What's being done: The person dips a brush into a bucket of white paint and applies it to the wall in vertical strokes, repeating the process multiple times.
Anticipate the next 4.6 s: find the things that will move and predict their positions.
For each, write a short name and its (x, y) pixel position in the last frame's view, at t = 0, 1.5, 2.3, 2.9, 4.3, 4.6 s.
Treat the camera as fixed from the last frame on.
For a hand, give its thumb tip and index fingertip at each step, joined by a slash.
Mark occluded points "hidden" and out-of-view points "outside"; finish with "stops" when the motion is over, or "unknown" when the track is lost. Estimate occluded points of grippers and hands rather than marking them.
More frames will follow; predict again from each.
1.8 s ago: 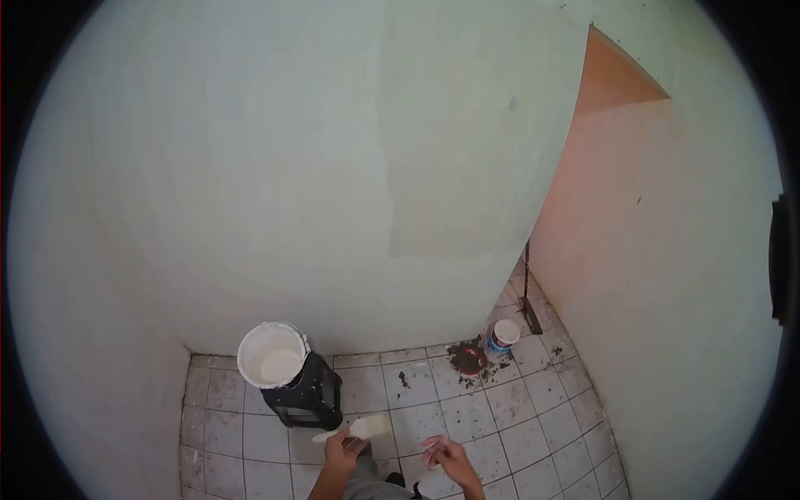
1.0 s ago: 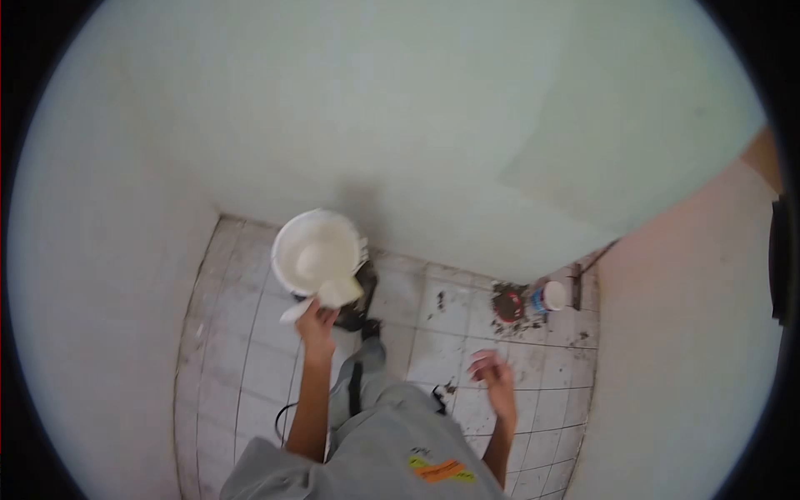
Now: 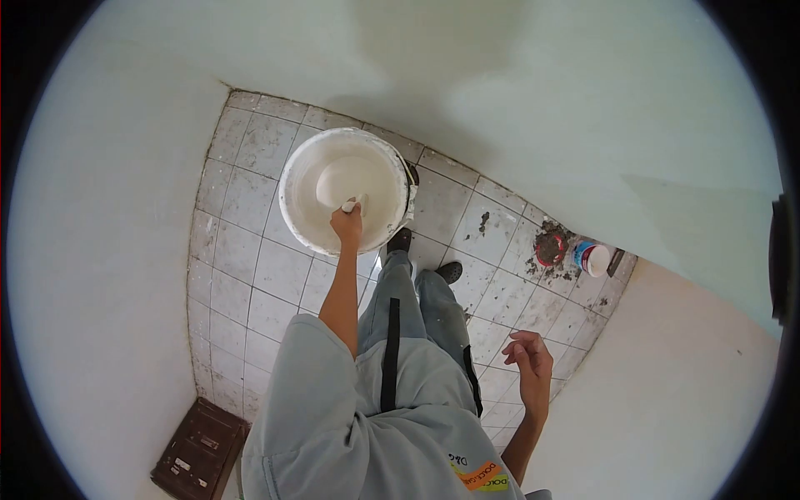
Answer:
white paintbrush: (354, 204) (326, 243) (332, 239) (333, 237) (322, 229) (312, 229)
left hand: (357, 203)/(352, 198) (325, 240)/(327, 236) (332, 237)/(331, 236) (309, 241)/(315, 235) (309, 234)/(308, 229) (301, 230)/(301, 228)
right hand: (519, 345)/(513, 338) (519, 343)/(514, 333) (514, 349)/(509, 339) (512, 351)/(508, 341) (481, 375)/(475, 369) (479, 384)/(472, 378)

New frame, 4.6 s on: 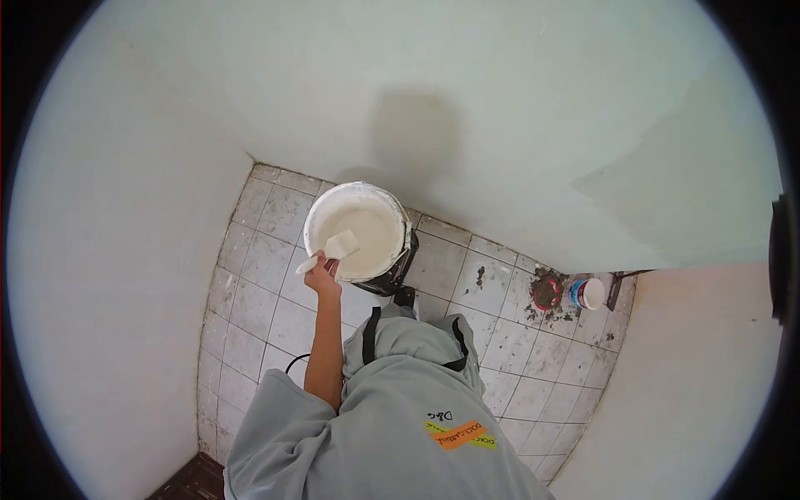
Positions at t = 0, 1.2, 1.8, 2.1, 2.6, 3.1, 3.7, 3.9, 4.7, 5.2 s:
white paintbrush: (330, 251) (330, 220) (693, 116) (722, 131) (662, 152) hidden (701, 117) hidden (723, 112) (627, 160)
left hand: (322, 251)/(321, 252) (315, 222)/(327, 218) (690, 123)/(697, 115) (716, 137)/(728, 135) (657, 160)/(667, 157) unknown
right hand: (481, 390)/(475, 388) (524, 297)/(516, 293) (584, 257)/(578, 251) (598, 256)/(592, 250) (600, 253)/(594, 248) stops

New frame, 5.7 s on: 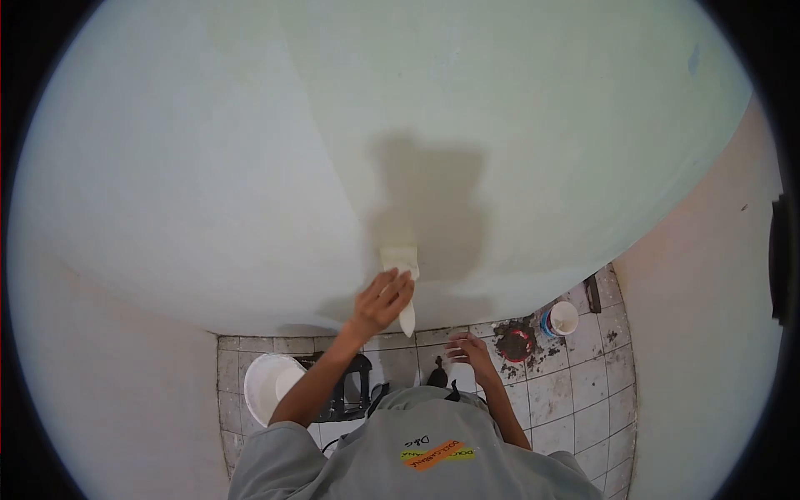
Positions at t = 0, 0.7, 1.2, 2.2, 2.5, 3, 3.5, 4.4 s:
white paintbrush: (402, 280) (414, 275) (396, 239) (414, 281) (417, 257) (417, 298) (348, 243) (400, 319)
left hand: (405, 287)/(409, 282) (414, 285)/(423, 281) (406, 249)/(408, 243) (413, 286)/(419, 284) (418, 261)/(422, 250) (418, 304)/(422, 298) (362, 251)/(355, 242) (397, 326)/(400, 315)

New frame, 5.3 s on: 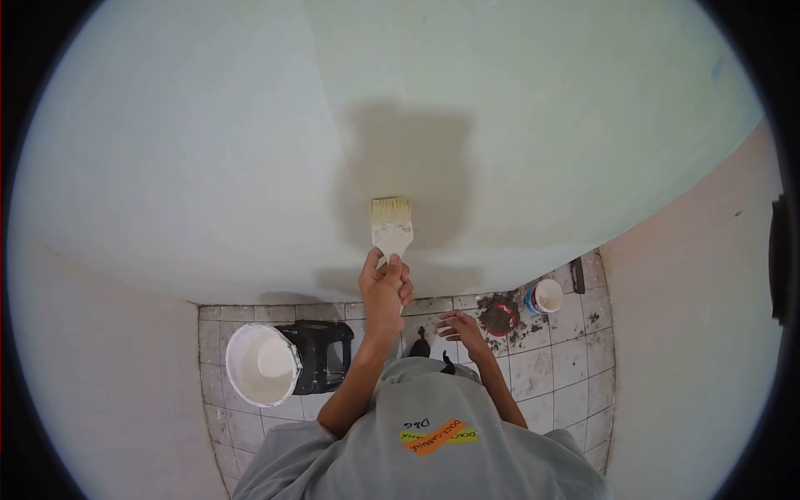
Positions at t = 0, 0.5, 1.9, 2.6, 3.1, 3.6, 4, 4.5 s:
white paintbrush: (392, 245) (393, 278) (397, 259) (394, 238) (395, 261) (391, 270) (395, 255) (396, 281)
left hand: (399, 253)/(393, 255) (395, 281)/(394, 286) (402, 264)/(400, 266) (397, 244)/(397, 251) (398, 261)/(396, 269) (394, 272)/(391, 280) (399, 259)/(394, 267) (400, 280)/(399, 287)

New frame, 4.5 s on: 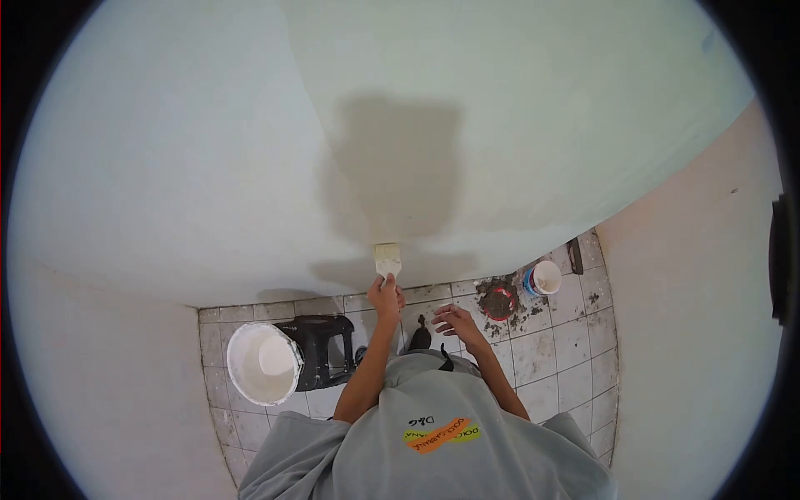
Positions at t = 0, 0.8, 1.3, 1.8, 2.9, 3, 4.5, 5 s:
white paintbrush: (389, 271) (394, 274) (362, 221) (368, 226) (387, 206) (386, 218) (386, 297) (348, 310)
left hand: (392, 270)/(392, 277) (397, 272)/(397, 279) (363, 228)/(364, 236) (374, 233)/(373, 242) (387, 219)/(395, 205) (390, 231)/(396, 221) (386, 300)/(394, 300) (342, 323)/(348, 322)
right hand: (443, 313)/(438, 312) (442, 314)/(436, 313) (442, 314)/(436, 314) (441, 307)/(436, 307) (441, 311)/(435, 310) (442, 311)/(436, 311) (413, 317)/(408, 326) (351, 331)/(351, 335)

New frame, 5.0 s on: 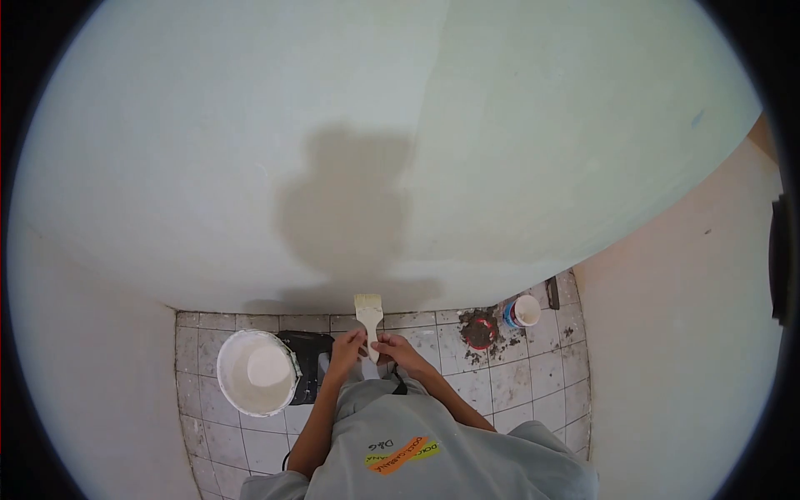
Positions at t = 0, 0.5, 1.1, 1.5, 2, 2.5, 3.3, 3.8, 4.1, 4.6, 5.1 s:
white paintbrush: (370, 322) (388, 318) (431, 269) (436, 273) (437, 267) (449, 260) (449, 258) (359, 346) (292, 373) (265, 380) (269, 378)
left hand: (363, 335)/(367, 334) (373, 333)/(377, 334) (432, 264)/(435, 278) (437, 268)/(441, 277) (438, 262)/(441, 274) (450, 252)/(453, 262) (449, 253)/(451, 266) (364, 353)/(366, 357) (298, 383)/(299, 386) (266, 387)/(264, 391) (270, 381)/(267, 385)
right hand: (373, 343)/(371, 347) (385, 349)/(384, 335) (463, 330)/(456, 328) (490, 315)/(483, 314) (483, 319)/(476, 318) (490, 317)/(483, 316) (481, 321)/(474, 320) (439, 328)/(433, 328) (378, 338)/(374, 339) (327, 352)/(327, 351) (334, 348)/(334, 347)

